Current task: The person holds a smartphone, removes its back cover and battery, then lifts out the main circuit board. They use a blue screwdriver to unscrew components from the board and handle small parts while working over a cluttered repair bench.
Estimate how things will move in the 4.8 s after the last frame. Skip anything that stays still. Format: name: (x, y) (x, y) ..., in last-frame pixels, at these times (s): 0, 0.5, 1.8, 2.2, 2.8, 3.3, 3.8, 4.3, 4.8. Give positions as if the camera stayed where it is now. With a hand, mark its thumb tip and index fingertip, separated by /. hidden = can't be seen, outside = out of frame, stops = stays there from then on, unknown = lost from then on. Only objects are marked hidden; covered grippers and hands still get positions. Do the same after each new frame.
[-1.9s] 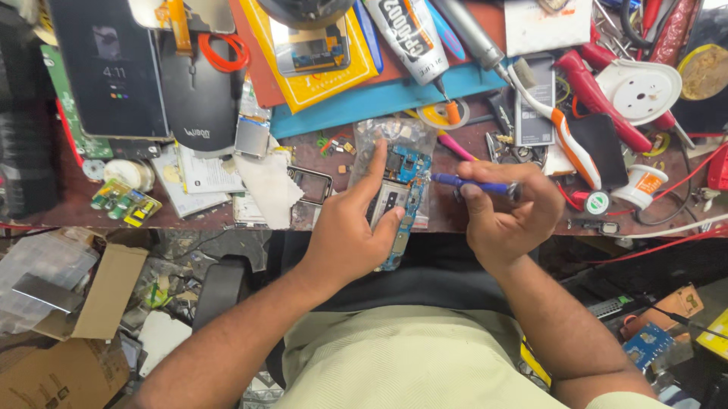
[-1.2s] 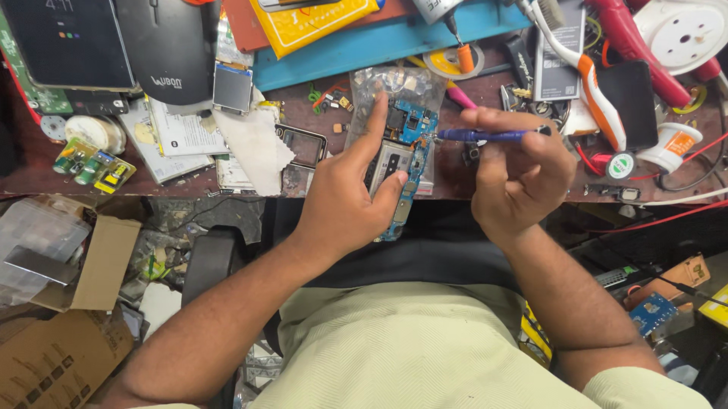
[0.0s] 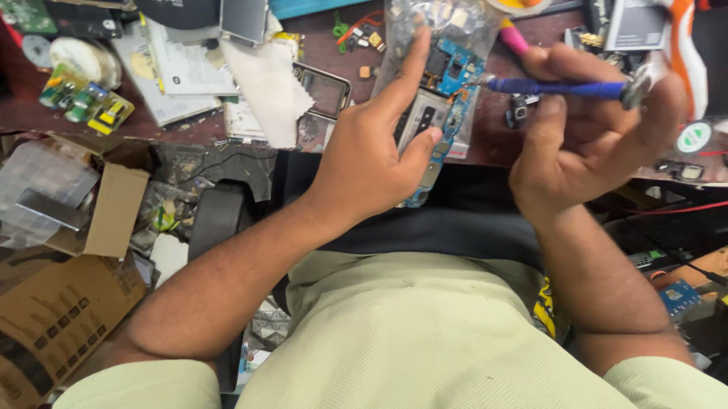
blue screwdriver: (557, 87) (560, 82) (515, 232) (473, 244) (474, 246) (477, 246) (473, 247) (453, 238) (453, 245)
black smartphone chassis: (424, 119) (426, 120) (433, 123) (434, 126) (437, 126) (439, 127) (439, 124) stops
left hand: (433, 134)/(416, 28) (431, 137)/(416, 29) (435, 103)/(427, 100) (437, 100)/(427, 102) (440, 103)/(430, 106) (442, 102)/(433, 106) (442, 102)/(434, 103) (436, 103)/(430, 98) (436, 103)/(431, 97)
right hand: (546, 101)/(656, 87) (545, 91)/(676, 74) (487, 233)/(549, 264) (447, 240)/(503, 280) (460, 252)/(497, 282) (455, 246)/(500, 283) (453, 246)/(488, 283) (456, 290)/(458, 285) (449, 273)/(484, 296)

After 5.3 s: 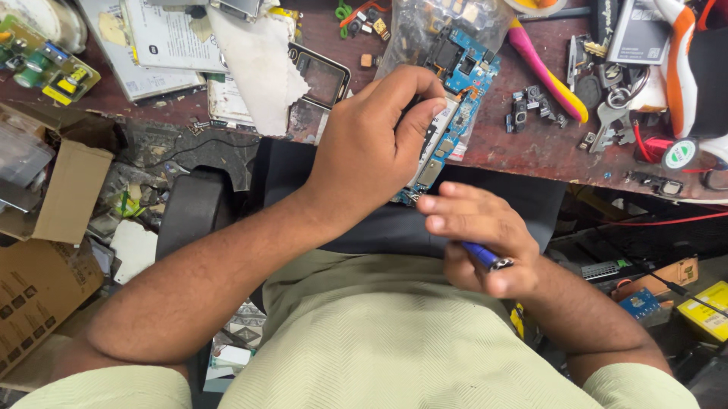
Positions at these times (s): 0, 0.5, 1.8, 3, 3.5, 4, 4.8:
blue screwdriver: (464, 241) (474, 229) (559, 122) hidden hidden hidden hidden
blue main circuit board: (458, 123) (460, 121) (460, 133) (515, 110) (623, 94) (570, 103) (542, 128)
black smartphone chassis: (438, 118) (438, 120) (443, 108) (484, 106) (593, 73) (540, 88) (522, 134)
left hand: (438, 99)/(432, 94) (440, 98)/(434, 94) (457, 137)/(453, 118) (495, 88)/(493, 72) outside (589, 28)/outside (521, 173)/(529, 130)
right hand: (441, 235)/(487, 282) (447, 227)/(509, 267) (570, 129)/(673, 101) (486, 133)/(466, 126) (588, 116)/(568, 112) (545, 131)/(525, 119) (525, 157)/(528, 142)

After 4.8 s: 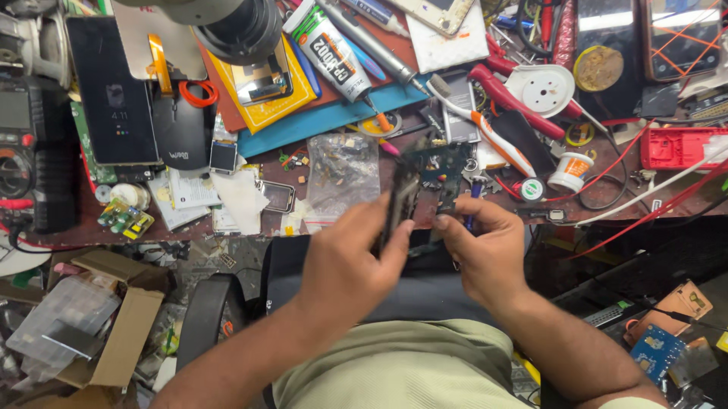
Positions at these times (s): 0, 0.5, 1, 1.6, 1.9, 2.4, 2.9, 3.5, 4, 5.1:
blue screwdriver: hidden hidden (539, 296) (548, 298) (547, 296) (516, 280) (467, 165) (390, 177) (386, 190) (386, 190)
blue main circuit board: (446, 199) (540, 220) (492, 256) (509, 263) (488, 261) (317, 270) (321, 299) (324, 290) (322, 287) (320, 278)
black smartphone chassis: (397, 202) (356, 181) (347, 167) (342, 164) stops
left hand: (409, 227)/(401, 199) (356, 200)/(340, 164) (355, 191)/(335, 165) (423, 304)/(382, 225) (426, 311)/(384, 233) (331, 325)/(303, 199) (292, 237)/(355, 227) (303, 226)/(364, 225) (300, 223)/(362, 221) (301, 230)/(362, 213)
right hand: (442, 221)/(442, 210) (500, 220)/(509, 207) (494, 251)/(492, 260) (523, 254)/(507, 270) (520, 258)/(507, 272) (458, 288)/(473, 257) (492, 179)/(471, 154) (400, 190)/(415, 161) (436, 190)/(435, 176) (451, 186)/(452, 192)

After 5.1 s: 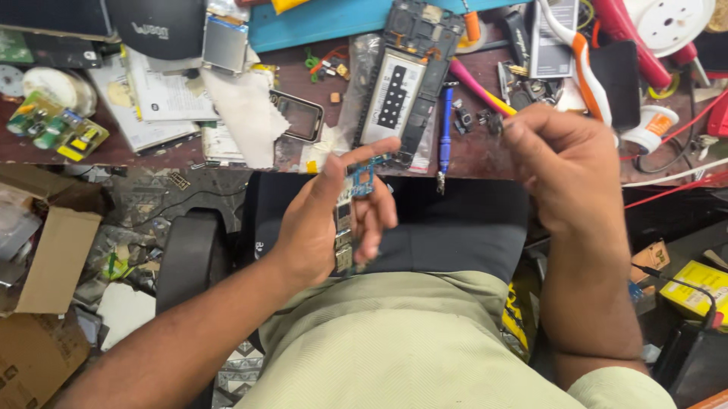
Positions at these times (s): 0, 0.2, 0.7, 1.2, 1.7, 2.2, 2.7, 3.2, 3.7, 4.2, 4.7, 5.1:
blue main circuit board: (345, 225) (360, 199) (453, 157) (466, 126) (457, 70) (475, 135) (475, 177) (467, 170) (435, 146) (461, 151) (457, 116) (455, 88)
small black camera module: (499, 127) (496, 155) (488, 173) (485, 151) (501, 123) (534, 165) (527, 182) (509, 175) (499, 165) (503, 169) (526, 123) (530, 108)
left hand: (331, 165)/(392, 147) (407, 232)/(408, 159) (506, 195)/(492, 120) (496, 141)/(497, 86) (498, 97)/(478, 46) (544, 175)/(517, 104) (529, 189)/(522, 125) (515, 182)/(513, 127) (497, 164)/(472, 108) (509, 173)/(504, 119) (485, 133)/(484, 93) (519, 95)/(479, 61)
right hand: (511, 127)/(505, 133) (514, 157)/(505, 159) (498, 177)/(498, 176) (498, 152)/(489, 165) (511, 125)/(500, 134) (547, 156)/(551, 169) (521, 188)/(530, 179) (508, 186)/(507, 163) (497, 178)/(516, 157) (493, 188)/(505, 155) (517, 134)/(531, 114) (537, 125)/(536, 102)

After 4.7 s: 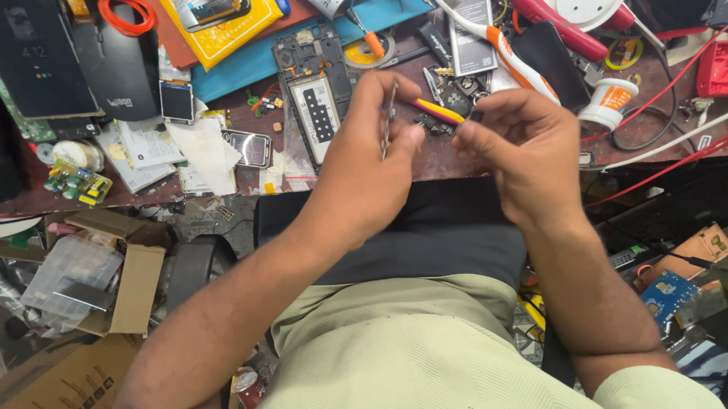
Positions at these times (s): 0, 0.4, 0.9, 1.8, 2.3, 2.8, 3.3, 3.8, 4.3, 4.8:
blue main circuit board: (389, 123) (379, 98) (354, 198) (380, 269) (370, 291) (385, 271) (391, 271) (390, 304) (404, 296) (408, 294)
small black camera module: (474, 117) (477, 101) (478, 151) (451, 212) (399, 248) (395, 258) (402, 268) (410, 301) (420, 299) (422, 298)
left hand: (419, 135)/(411, 97) (434, 95)/(403, 69) (297, 115)/(405, 115) (377, 211)/(408, 218) (374, 263)/(382, 244) (377, 276)/(380, 253) (382, 287)/(379, 278) (389, 314)/(378, 307) (381, 316)/(371, 299) (383, 308)/(378, 283)
right hand: (466, 130)/(478, 108) (485, 117)/(484, 94) (493, 160)/(489, 130) (463, 221)/(464, 201) (410, 259)/(402, 243) (414, 263)/(397, 250) (423, 276)/(404, 264) (427, 302)/(419, 292) (424, 303)/(417, 278) (428, 306)/(426, 286)

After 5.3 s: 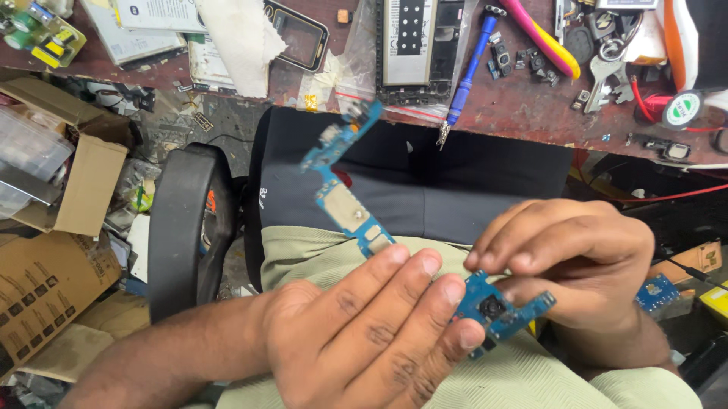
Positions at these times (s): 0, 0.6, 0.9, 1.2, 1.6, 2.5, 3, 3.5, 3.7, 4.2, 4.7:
blue main circuit board: (381, 244) (382, 244) (394, 237) (403, 238) (392, 231) (368, 207) (458, 247) (469, 245) (469, 244) (424, 191) (605, 59)
small black camera module: (491, 307) (498, 284) (489, 259) (490, 256) (492, 252) (473, 239) hidden hidden hidden hidden hidden
left hand: (451, 318)/(460, 303) (439, 295)/(443, 270) (429, 256)/(451, 244) (438, 252)/(461, 243) (437, 251)/(454, 238) (441, 257)/(454, 236) (462, 266)/(456, 240) (464, 250)/(470, 202) (464, 242)/(468, 195) (408, 191)/(396, 158) (420, 47)/outside
right hand: (510, 295)/(517, 261) (523, 300)/(515, 269) (503, 266)/(517, 236) (489, 256)/(511, 201) (525, 251)/(522, 170) (512, 254)/(515, 175) (509, 302)/(497, 236) (490, 261)/(481, 233) (485, 255)/(478, 224) (430, 219)/(451, 186) (608, 97)/(583, 83)

